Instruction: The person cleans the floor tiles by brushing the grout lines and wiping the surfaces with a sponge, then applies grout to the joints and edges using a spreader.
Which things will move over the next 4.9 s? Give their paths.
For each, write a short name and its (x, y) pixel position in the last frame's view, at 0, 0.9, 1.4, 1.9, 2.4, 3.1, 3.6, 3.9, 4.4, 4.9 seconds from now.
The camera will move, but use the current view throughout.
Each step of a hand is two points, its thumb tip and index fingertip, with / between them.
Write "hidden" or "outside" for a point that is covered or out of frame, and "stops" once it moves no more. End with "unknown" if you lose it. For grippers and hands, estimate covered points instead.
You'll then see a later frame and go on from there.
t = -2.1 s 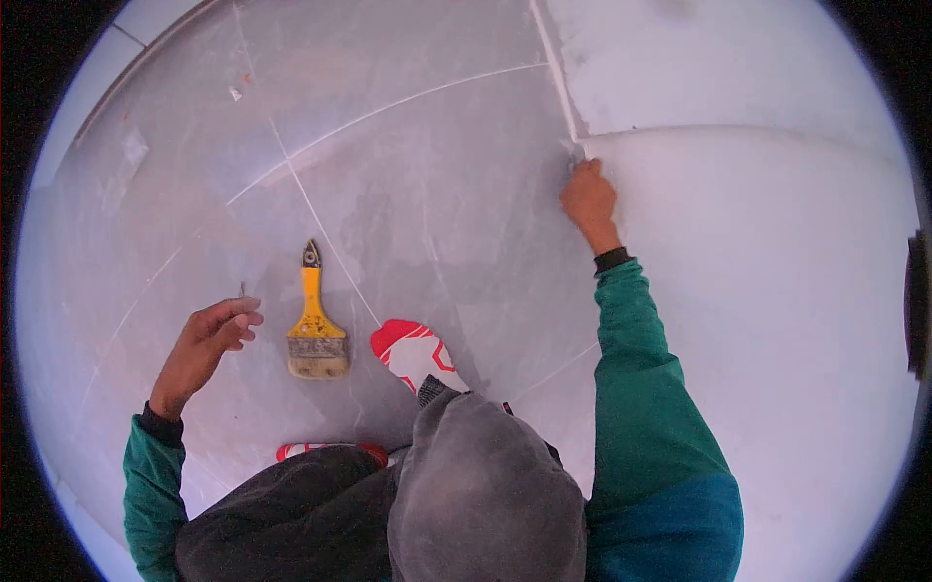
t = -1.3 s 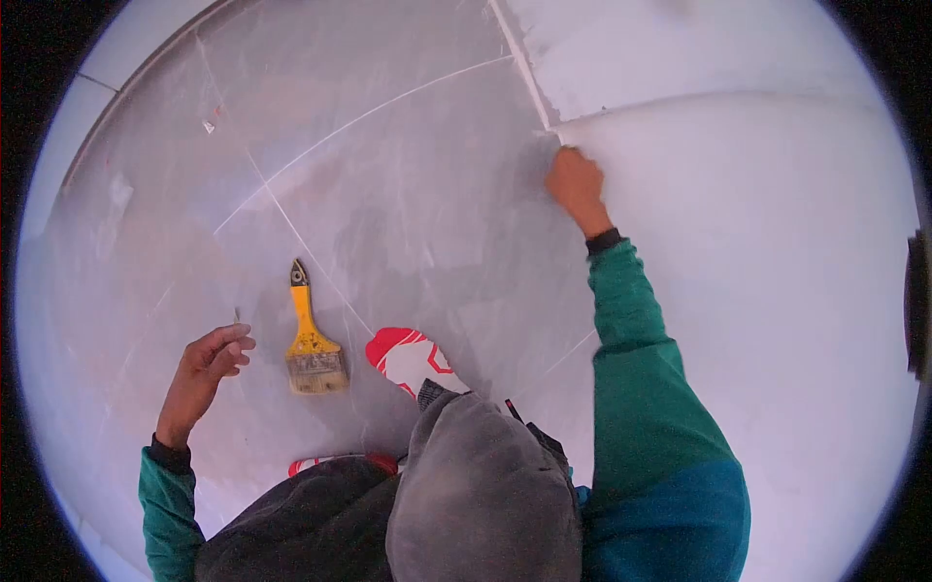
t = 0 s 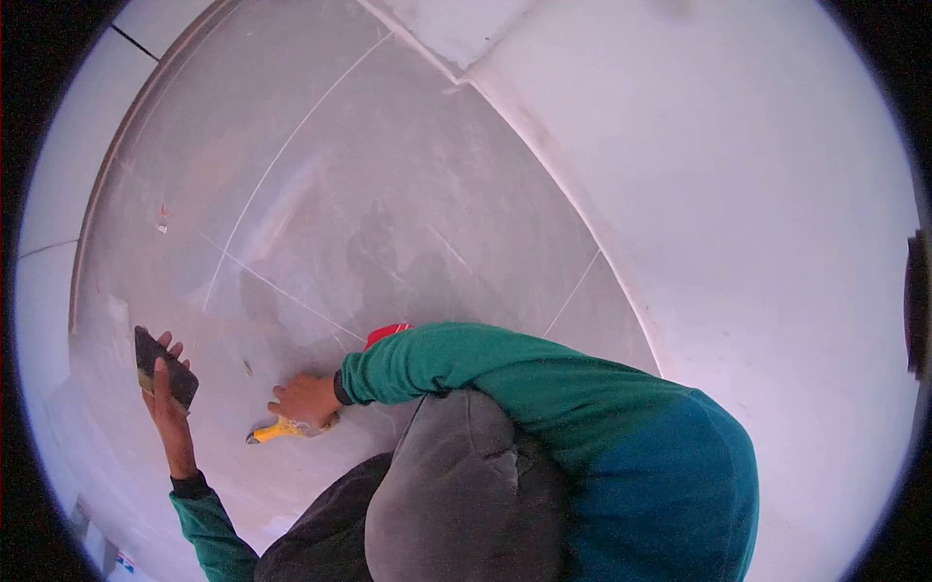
yellow-handled paint brush: (288, 426) (543, 183) (528, 162) (473, 88) (404, 66) (122, 311) (204, 285) (142, 364) (166, 434) (234, 463)
black flat grout spreader: (166, 368) (162, 363) (177, 403) (187, 391) (184, 406) (166, 479) (288, 576) (309, 578) (349, 581) (381, 567)
left hand: (158, 360)/(152, 335) (159, 355)/(155, 330) (176, 394)/(171, 375) (200, 402)/(187, 369) (204, 416)/(185, 373) (187, 488)/(151, 454) (299, 579)/(271, 570) (318, 574)/(291, 569) (354, 576)/(333, 575) (386, 564)/(368, 564)
right hand: (310, 424)/(280, 408) (517, 216)/(514, 191) (525, 177)/(535, 157) (477, 120)/(476, 97) (415, 88)/(416, 64) (141, 314)/(147, 309) (208, 306)/(212, 286) (162, 367)/(159, 362) (173, 423)/(165, 418) (195, 461)/(188, 449)

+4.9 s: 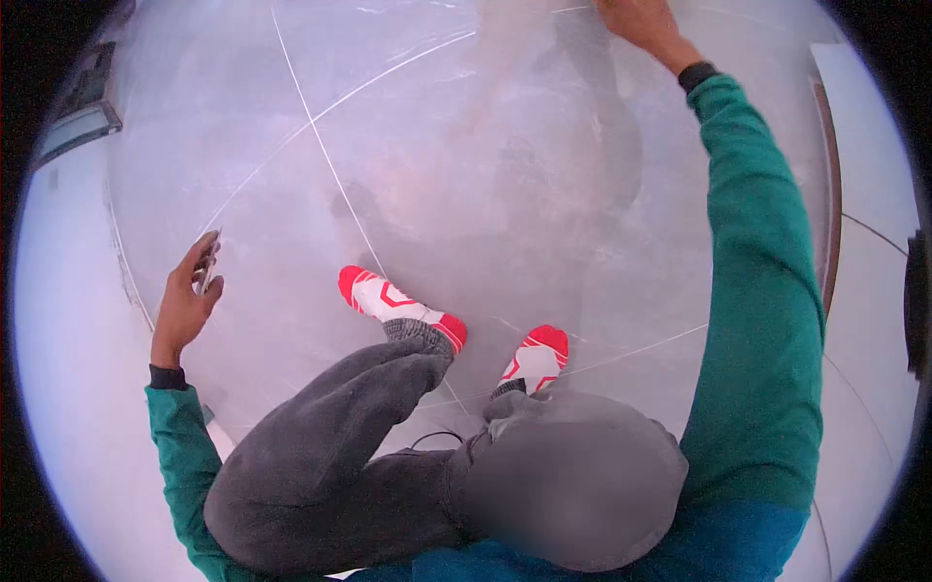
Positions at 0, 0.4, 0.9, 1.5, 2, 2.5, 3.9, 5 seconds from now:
yellow-handled paint brush: (533, 111) (435, 186) (341, 188) (497, 262) (594, 280) hidden hidden (617, 472)
black flat grout spreader: (207, 266) (204, 269) (203, 257) (187, 266) (205, 249) (222, 143) hidden (566, 277)
left hand: (214, 282)/(212, 231) (212, 287)/(208, 240) (208, 280)/(209, 226) (198, 293)/(187, 242) (208, 275)/(206, 225) (228, 167)/(242, 95) unknown
right hand: (582, 14)/(603, 22) (462, 177)/(462, 162) (366, 172)/(377, 169) (509, 257)/(502, 235) (589, 270)/(593, 258) (715, 50)/(718, 56) unknown

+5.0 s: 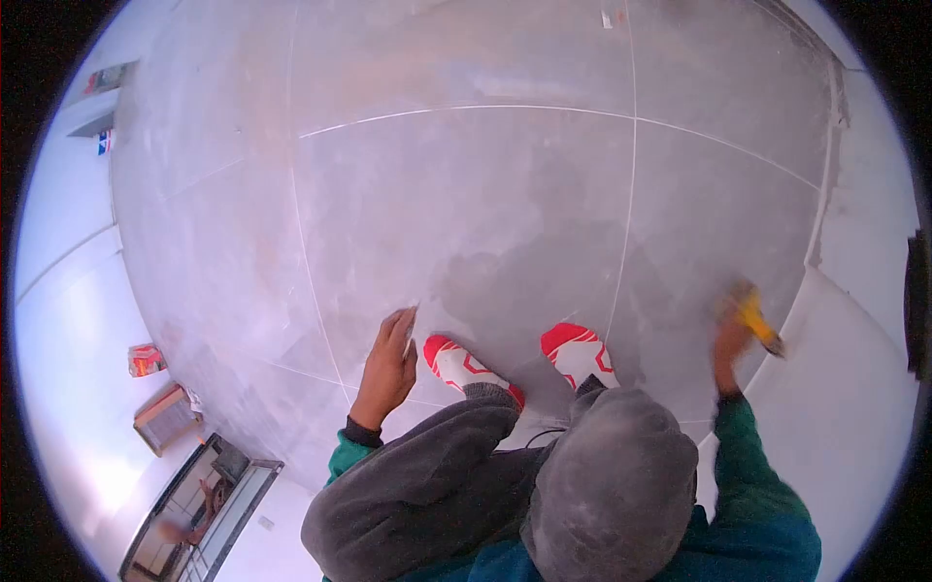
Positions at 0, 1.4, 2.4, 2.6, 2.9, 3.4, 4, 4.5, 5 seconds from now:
yellow-handled paint brush: (751, 313) (738, 234) (747, 242) (794, 297) (503, 32) (534, 7) (396, 52) (351, 135) (355, 302)
black flat grout spreader: (412, 329) (576, 151) (369, 92) (318, 166) (387, 250) (392, 264) (282, 212) (290, 408) (308, 439)
left hand: (418, 351)/(418, 311) (584, 143)/(583, 127) (380, 101)/(379, 90) (329, 170)/(324, 151) (388, 260)/(390, 234) (392, 271)/(391, 251) (282, 216)/(285, 209) (285, 409)/(286, 392) (305, 440)/(310, 441)
right hand: (716, 297)/(725, 288) (714, 230)/(715, 220) (736, 249)/(741, 248) (778, 285)/(784, 287) (507, 50)/(521, 41) (514, 33)/(526, 7) (412, 61)/(411, 47) (364, 126)/(375, 115) (353, 284)/(355, 277)

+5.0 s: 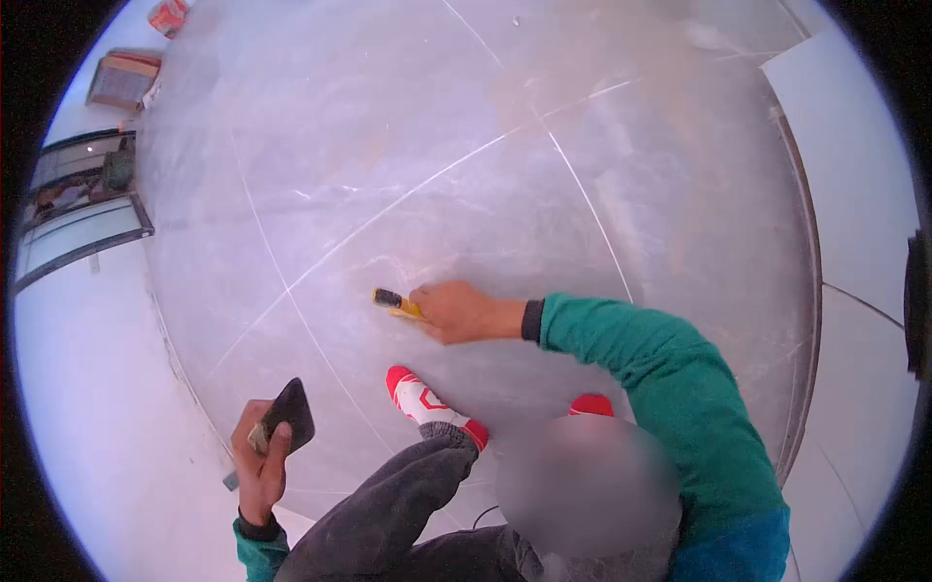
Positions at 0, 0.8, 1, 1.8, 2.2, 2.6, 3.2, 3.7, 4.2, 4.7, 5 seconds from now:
yellow-handled paint brush: (406, 307) (620, 36) (681, 83) (672, 273) (481, 194) (743, 129) (613, 178) (673, 485) (798, 319) (784, 358) (812, 386)
black flat grout spreader: (285, 419) (426, 309) (507, 223) (548, 155) (316, 267) (386, 287) (417, 150) (338, 317) (651, 269) (750, 252) (808, 271)
left hand: (285, 422)/(284, 417) (423, 302)/(417, 292) (505, 214)/(496, 218) (542, 147)/(533, 150) (308, 261)/(303, 271) (386, 277)/(375, 278) (424, 133)/(404, 137) (336, 321)/(318, 320) (648, 273)/(630, 265) (757, 254)/(750, 230) (815, 283)/(808, 256)
right hand: (423, 297)/(426, 288) (615, 32)/(623, 27) (654, 96)/(673, 86) (648, 292)/(654, 271) (506, 206)/(508, 199) (726, 133)/(735, 126) (619, 212)/(626, 201) (681, 475)/(687, 462) (791, 309)/(807, 298) (777, 345)/(791, 348) (806, 367)/(819, 363)

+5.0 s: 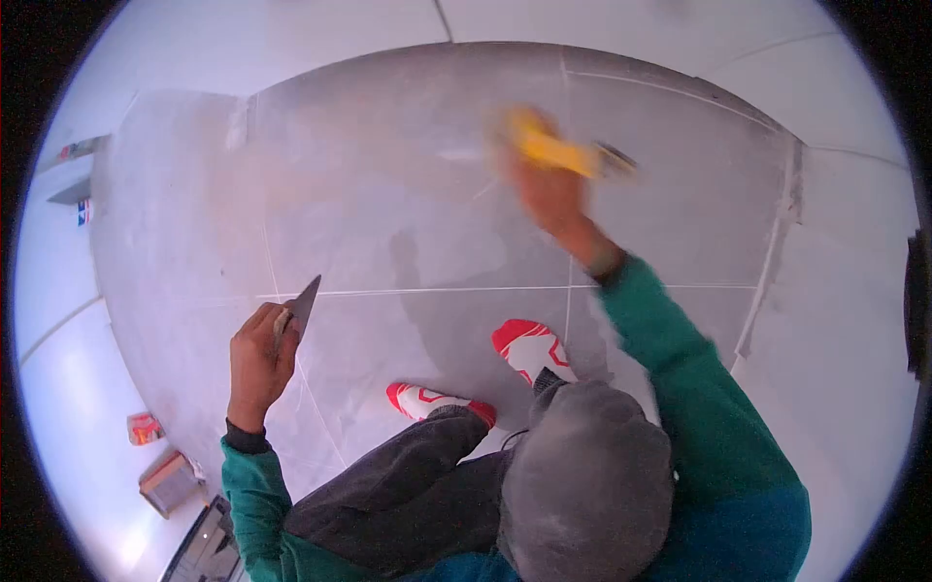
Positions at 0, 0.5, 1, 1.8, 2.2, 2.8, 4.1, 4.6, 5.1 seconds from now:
yellow-handled paint brush: (548, 147) (396, 142) (723, 285) (658, 189) (678, 259) (705, 346) (717, 357) (443, 65) (741, 408)
black flat grout spreader: (299, 310) (370, 313) (542, 209) (532, 295) (560, 300) (312, 138) (498, 84) (368, 203) (378, 259)
left hand: (290, 329)/(290, 313) (367, 328)/(374, 303) (527, 227)/(530, 209) (534, 323)/(552, 298) (561, 316)/(573, 283) (325, 147)/(323, 141) (479, 102)/(494, 83) (350, 219)/(372, 192) (367, 270)/(380, 252)
right hand: (511, 161)/(522, 133) (401, 162)/(406, 139) (704, 282)/(719, 261) (631, 188)/(641, 165) (661, 256)/(674, 235) (683, 335)/(700, 315) (704, 351)/(718, 339) (449, 89)/(457, 80) (734, 395)/(741, 390)

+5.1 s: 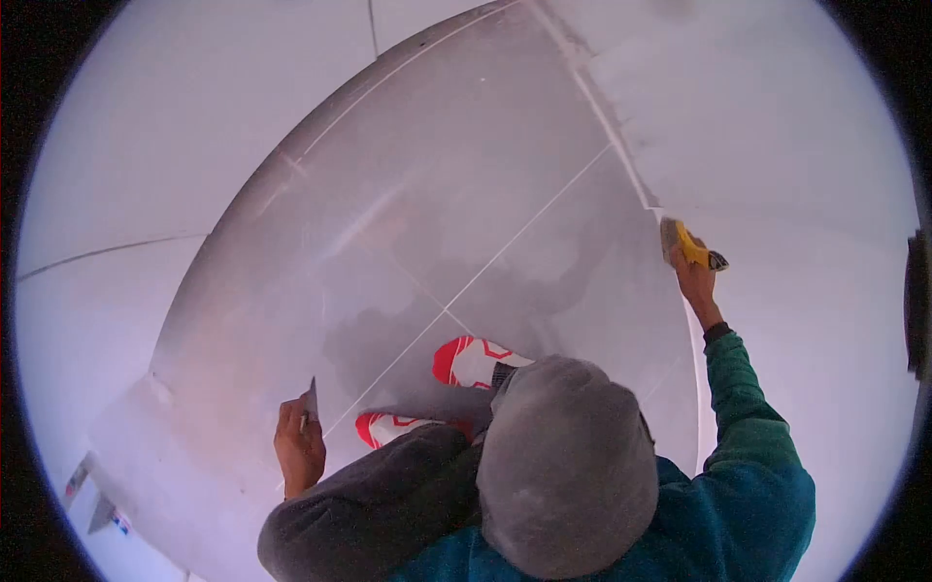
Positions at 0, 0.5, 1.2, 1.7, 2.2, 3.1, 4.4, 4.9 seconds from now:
yellow-handled paint brush: (687, 246) (573, 227) (589, 121) (550, 65) (544, 47) (529, 44) (532, 67) (545, 55)
black flat grout spreader: (309, 403) (268, 371) (241, 322) (254, 335) (239, 301) (243, 279) (231, 262) (201, 262)
left hand: (308, 415)/(306, 398) (268, 387)/(267, 367) (235, 340)/(237, 319) (245, 351)/(247, 332) (232, 322)/(233, 303) (234, 297)/(236, 278) (223, 280)/(225, 261) (199, 283)/(199, 262)
right hand: (670, 243)/(675, 232) (565, 240)/(568, 216) (587, 138)/(597, 115) (554, 72)/(553, 45) (545, 61)/(546, 33) (527, 56)/(538, 36) (542, 77)/(552, 55) (539, 61)/(548, 37)

